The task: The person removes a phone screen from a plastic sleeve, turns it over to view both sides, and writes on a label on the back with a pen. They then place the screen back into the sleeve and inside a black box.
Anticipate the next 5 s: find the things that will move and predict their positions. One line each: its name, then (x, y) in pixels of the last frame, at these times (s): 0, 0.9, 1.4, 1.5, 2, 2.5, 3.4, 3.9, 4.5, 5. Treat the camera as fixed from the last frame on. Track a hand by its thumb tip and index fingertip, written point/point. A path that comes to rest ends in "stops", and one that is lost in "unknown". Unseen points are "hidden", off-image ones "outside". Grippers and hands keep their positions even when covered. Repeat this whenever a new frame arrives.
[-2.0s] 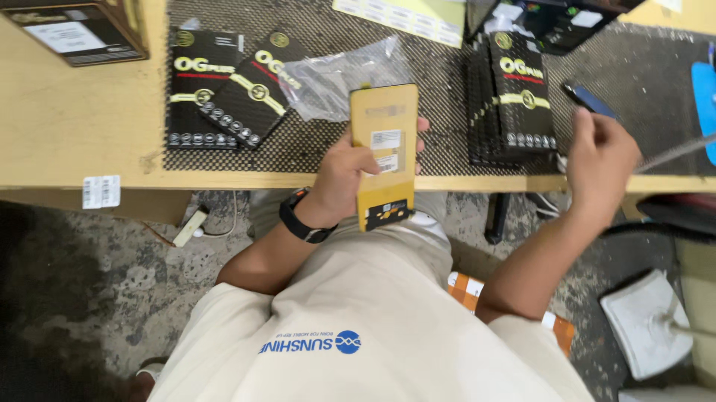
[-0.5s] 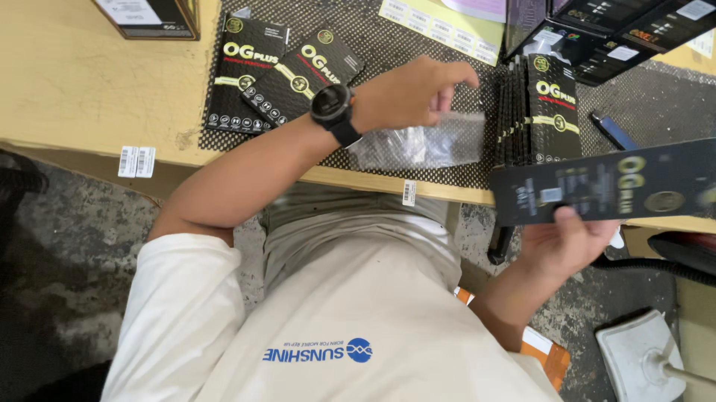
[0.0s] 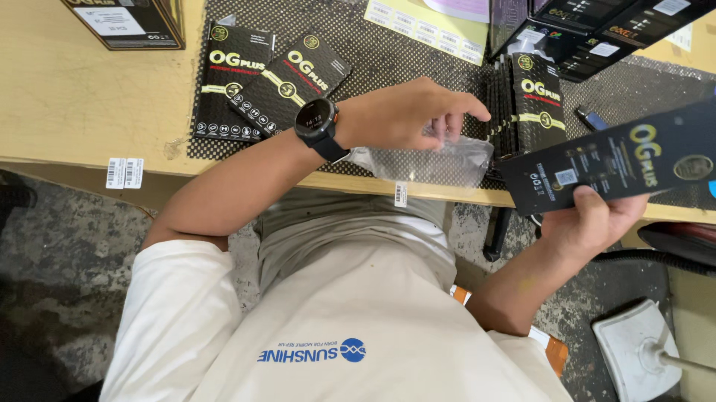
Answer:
phone screen with gold back: (613, 160) (598, 143) (568, 109) (545, 109) (472, 159) (419, 236) (435, 216) (485, 220) (484, 219) (481, 226)
clear plastic sleeve: (425, 160) (426, 166) (441, 184) (441, 175) (468, 154) (420, 236) (435, 215) (487, 218) (489, 216) (488, 223)
black OG Plus box: (291, 85) (291, 85) (291, 85) (291, 85) (291, 85) (291, 85) (291, 85) (329, 127) (357, 175) (354, 174)
left hand: (448, 151)/(488, 124) (451, 156)/(496, 133) (481, 173)/(468, 164) (488, 148)/(496, 143) (501, 133)/(515, 109) (382, 202)/(390, 197) (360, 142)/(370, 89) (341, 169)/(347, 92) (341, 196)/(391, 154) (343, 177)/(377, 159)
right hand: (585, 193)/(629, 152) (569, 186)/(590, 152) (543, 138)/(539, 139) (535, 138)/(524, 129) (510, 143)/(529, 102) (473, 238)/(470, 212) (480, 222)/(482, 214) (538, 234)/(536, 217) (534, 223)/(536, 209) (531, 228)/(530, 216)

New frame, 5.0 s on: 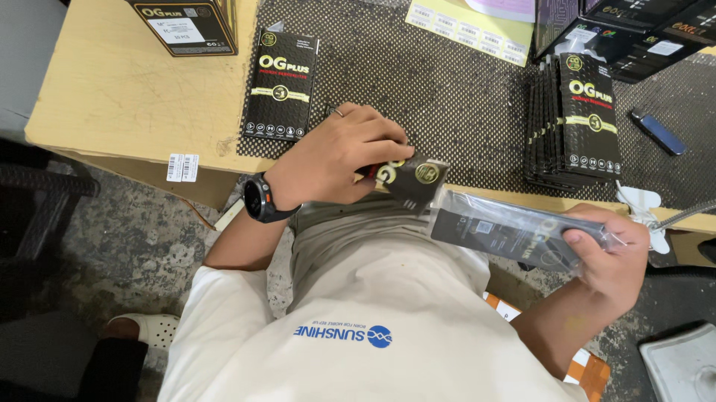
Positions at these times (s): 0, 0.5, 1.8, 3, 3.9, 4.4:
clear plastic sleeve: (522, 230) (535, 225) (578, 157) hidden hidden hidden
black OG Plus box: (386, 175) (415, 183) (518, 180) (596, 103) (607, 109) (607, 109)
black OG Plus box: (280, 85) (280, 85) (280, 85) (320, 102) (358, 123) (340, 111)
phone screen with gold back: hidden hidden hidden hidden (567, 177) (484, 202)
clear plastic sleeve: hidden hidden hidden hidden (576, 175) (500, 199)
left hand: (374, 178)/(409, 161) (412, 223)/(458, 160) (508, 216)/(518, 136) (347, 132)/(313, 82) (361, 168)/(382, 96) (440, 187)/(449, 184)
right hand: (570, 237)/(570, 224) (585, 218)/(582, 209) (503, 223)/(513, 201) (545, 112)/(638, 51) (651, 211)/(642, 195) (528, 200)/(534, 182)

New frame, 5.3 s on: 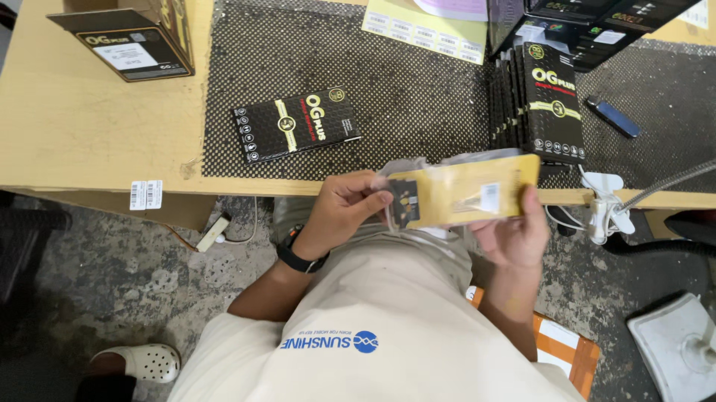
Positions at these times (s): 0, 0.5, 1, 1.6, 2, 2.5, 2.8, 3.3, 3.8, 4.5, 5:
phone screen with gold back: (461, 192) (569, 186) (481, 186) (380, 107) (373, 150) (366, 146) (374, 138) (377, 135) (375, 133) (452, 121) (462, 134)
clear plastic sleeve: (450, 192) (331, 121) (295, 108) stops
left hand: (396, 203)/(398, 204) (280, 131)/(267, 103) (326, 175)/(304, 120) (410, 174)/(399, 134) (422, 191)/(408, 154) (406, 187)/(395, 153) (393, 172)/(388, 142) (392, 164)/(390, 138) (395, 166)/(392, 137) (435, 201)/(392, 118) (396, 187)/(402, 178)
right hand: (534, 194)/(498, 164) (646, 219)/(644, 178) (539, 159)/(540, 177) (453, 184)/(439, 147) (461, 181)/(448, 150) (450, 173)/(437, 137) (444, 182)/(432, 131) (407, 200)/(429, 126) (439, 169)/(435, 124) (441, 159)/(445, 153) (552, 138)/(552, 129)

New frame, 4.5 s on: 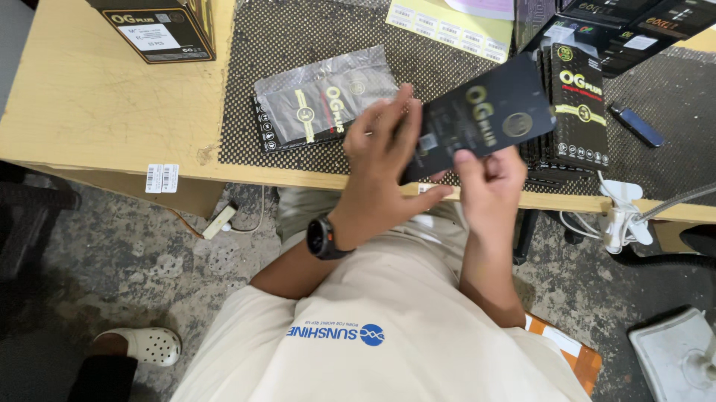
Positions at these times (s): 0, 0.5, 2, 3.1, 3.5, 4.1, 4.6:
phone screen with gold back: (475, 119) (487, 133) (467, 166) (469, 174) (468, 197) stops
left hand: (455, 199)/(418, 112) (416, 183)/(422, 175) (389, 195)/(405, 177) (392, 194)/(408, 175) (391, 206)/(421, 180) (396, 165)/(408, 184) (403, 173)/(408, 194)
right hand: (462, 158)/(466, 152) (580, 141)/(580, 133) (540, 245)/(529, 236) (537, 226)/(541, 233) (541, 226)/(543, 221) (549, 219)/(545, 219) (572, 177)/(571, 178)

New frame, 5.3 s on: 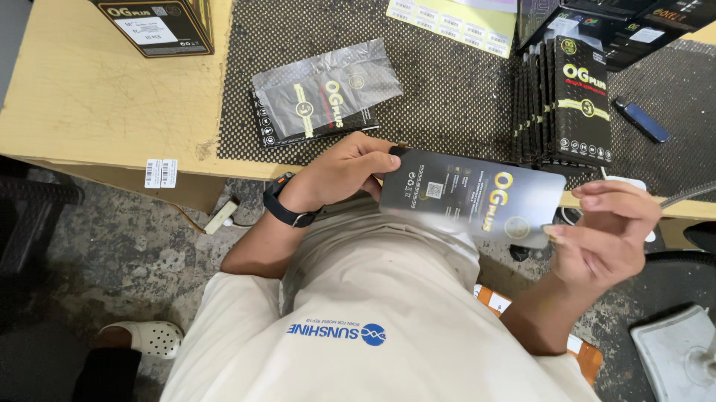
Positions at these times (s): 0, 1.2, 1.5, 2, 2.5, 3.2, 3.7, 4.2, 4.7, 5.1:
phone screen with gold back: (470, 192) (479, 121) (484, 133) (491, 131) (474, 111) (468, 110) (492, 123) (418, 106) (416, 111) (426, 145)
left hand: (401, 165)/(401, 190) (419, 195)/(428, 169) (425, 199)/(435, 178) (427, 196)/(438, 176) (420, 186)/(426, 160) (423, 189)/(428, 164) (453, 206)/(451, 131) (399, 141)/(431, 121) (406, 165)/(430, 121) (428, 194)/(424, 127)
right hand: (552, 233)/(554, 237) (524, 158)/(485, 141) (495, 141)/(495, 138) (476, 183)/(497, 133) (444, 167)/(441, 169) (469, 167)/(460, 157) (466, 183)/(471, 160) (405, 207)/(411, 170) (418, 197)/(412, 163) (462, 197)/(448, 155)

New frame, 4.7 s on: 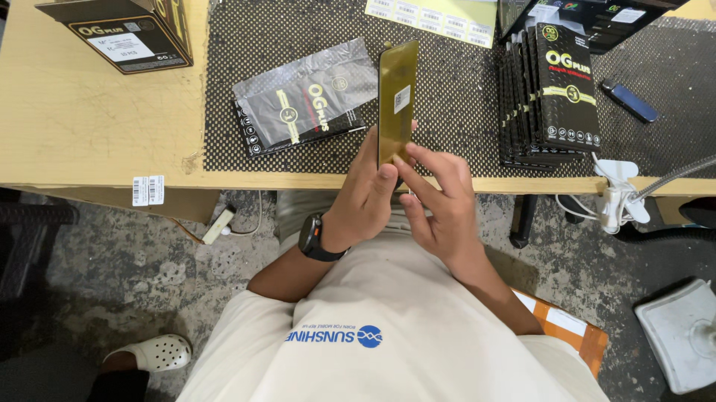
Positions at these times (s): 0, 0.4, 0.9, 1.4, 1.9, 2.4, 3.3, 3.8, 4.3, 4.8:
phone screen with gold back: (396, 117) (409, 149) (363, 146) (399, 160) (401, 166) (403, 173) (417, 170) stops
small white barcode label: (416, 191) (416, 191) (416, 191) (402, 188) (401, 174) (395, 185) (413, 180) stops
clear pen with black grip: hidden hidden hidden hidden hidden (613, 169) (504, 236) (502, 227) stops
left hand: (389, 172)/(411, 125) (415, 198)/(406, 131) (368, 176)/(375, 128) (384, 153)/(407, 147) (391, 162)/(416, 148) (391, 175)/(430, 167) (404, 162)/(435, 155) (406, 164)/(435, 160) (403, 167)/(432, 156) (409, 165)/(437, 156)
right hand: (405, 202)/(396, 168) (447, 200)/(432, 158) (447, 232)/(424, 207) (405, 203)/(411, 190) (438, 168)/(468, 169) (593, 159)/(592, 151) (426, 225)/(440, 210) (423, 197)/(440, 197) (426, 198)/(441, 198) (428, 194)/(442, 198)

